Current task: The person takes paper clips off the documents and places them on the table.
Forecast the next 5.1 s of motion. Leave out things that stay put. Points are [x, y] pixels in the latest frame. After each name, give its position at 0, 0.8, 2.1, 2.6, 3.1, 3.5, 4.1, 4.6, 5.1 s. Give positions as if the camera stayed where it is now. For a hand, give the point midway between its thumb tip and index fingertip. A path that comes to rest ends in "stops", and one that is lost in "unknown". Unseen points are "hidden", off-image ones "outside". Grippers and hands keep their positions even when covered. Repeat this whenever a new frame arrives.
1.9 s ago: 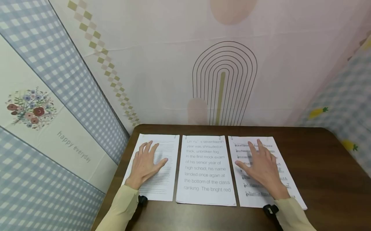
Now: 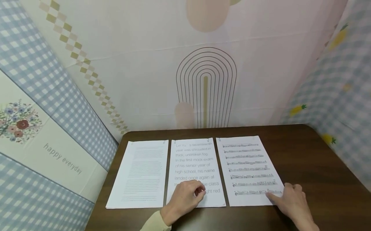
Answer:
sheet music document: [248, 170] [248, 169] [253, 165] [246, 169] [226, 176] [216, 183] [213, 192] [213, 197] [214, 199]
yellow paper clip: [254, 137] [254, 137] [254, 137] [254, 137] [254, 137] [254, 137] [254, 137] [254, 137] [237, 159]
left hand: [206, 192] [213, 191] [215, 185] [210, 173] [205, 172] [196, 174] [193, 183] [194, 188] [195, 191]
right hand: [278, 192] [277, 191] [283, 186] [277, 191] [258, 199] [248, 207] [241, 185] [235, 155] [234, 158]

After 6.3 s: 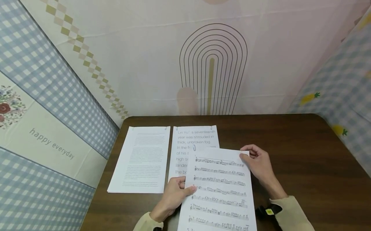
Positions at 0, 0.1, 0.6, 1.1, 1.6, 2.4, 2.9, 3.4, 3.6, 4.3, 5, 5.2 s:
yellow paper clip: [243, 153] [243, 152] [249, 149] [271, 151] [276, 153] stops
right hand: [241, 152] [243, 151] [251, 147] [272, 149] [276, 151] [275, 152] [277, 148] [249, 141] [230, 145] [198, 149] stops

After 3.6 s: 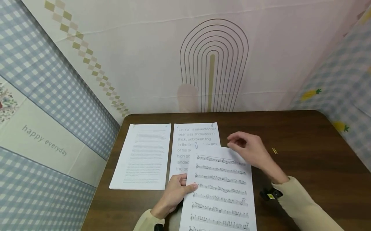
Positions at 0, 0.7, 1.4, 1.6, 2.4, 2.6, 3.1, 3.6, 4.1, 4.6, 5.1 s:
blue paper clip: [197, 145] [197, 146] [199, 146] [199, 146] [208, 139] [217, 138] [249, 139] [274, 143] [279, 148] [278, 149] [278, 151]
right hand: [231, 143] [199, 147] [199, 148] [199, 147] [209, 140] [218, 139] [249, 140] [275, 141] [279, 147] [278, 147] [282, 144]

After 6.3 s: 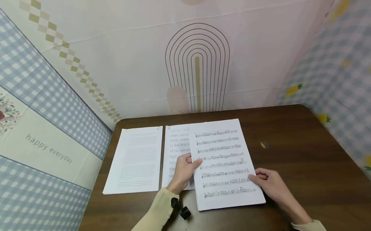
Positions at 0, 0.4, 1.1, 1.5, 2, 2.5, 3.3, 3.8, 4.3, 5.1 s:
sheet music document: [224, 163] [226, 158] [240, 151] [241, 154] [241, 153] [231, 149] stops
large-print text document: [180, 153] [180, 153] [180, 153] [180, 153] [180, 153] [190, 156] [174, 150] [180, 153] [188, 170] [188, 169]
green paper clip: [196, 122] [196, 122] [196, 122] [196, 122] [196, 122] [196, 122] [196, 122] [196, 122] [196, 122] [210, 126]
left hand: [203, 157] [198, 155] [166, 155] [169, 156] [171, 158] [169, 157] [154, 157] [160, 160] [171, 173] [172, 173]
right hand: [249, 176] [253, 169] [266, 159] [267, 160] [267, 163] [268, 163] [266, 163] [261, 154] [228, 133] [218, 124]

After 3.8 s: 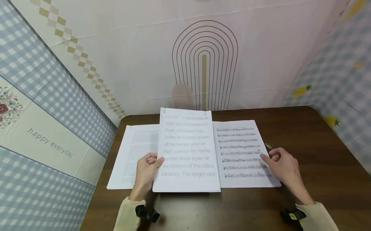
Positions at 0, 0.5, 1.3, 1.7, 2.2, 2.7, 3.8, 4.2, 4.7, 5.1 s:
large-print text document: [187, 150] [195, 167] [195, 166] [195, 167] [198, 166] [202, 167] [202, 166] stops
green paper clip: [205, 114] [205, 114] [221, 124] [219, 126] [222, 127] [228, 126] [268, 134] [273, 137] stops
left hand: [164, 158] [175, 170] [175, 171] [178, 176] [180, 179] [183, 179] [181, 177] stops
right hand: [266, 155] [234, 133] [223, 123] [221, 126] [224, 129] [230, 126] [270, 132] [274, 136] stops

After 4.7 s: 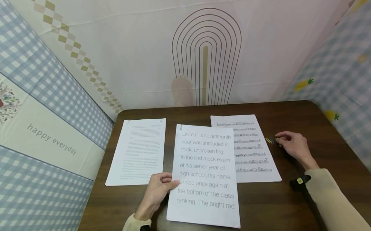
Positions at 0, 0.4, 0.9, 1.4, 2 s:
right hand: [278, 137] [277, 138] [278, 137] [270, 124] [212, 125]

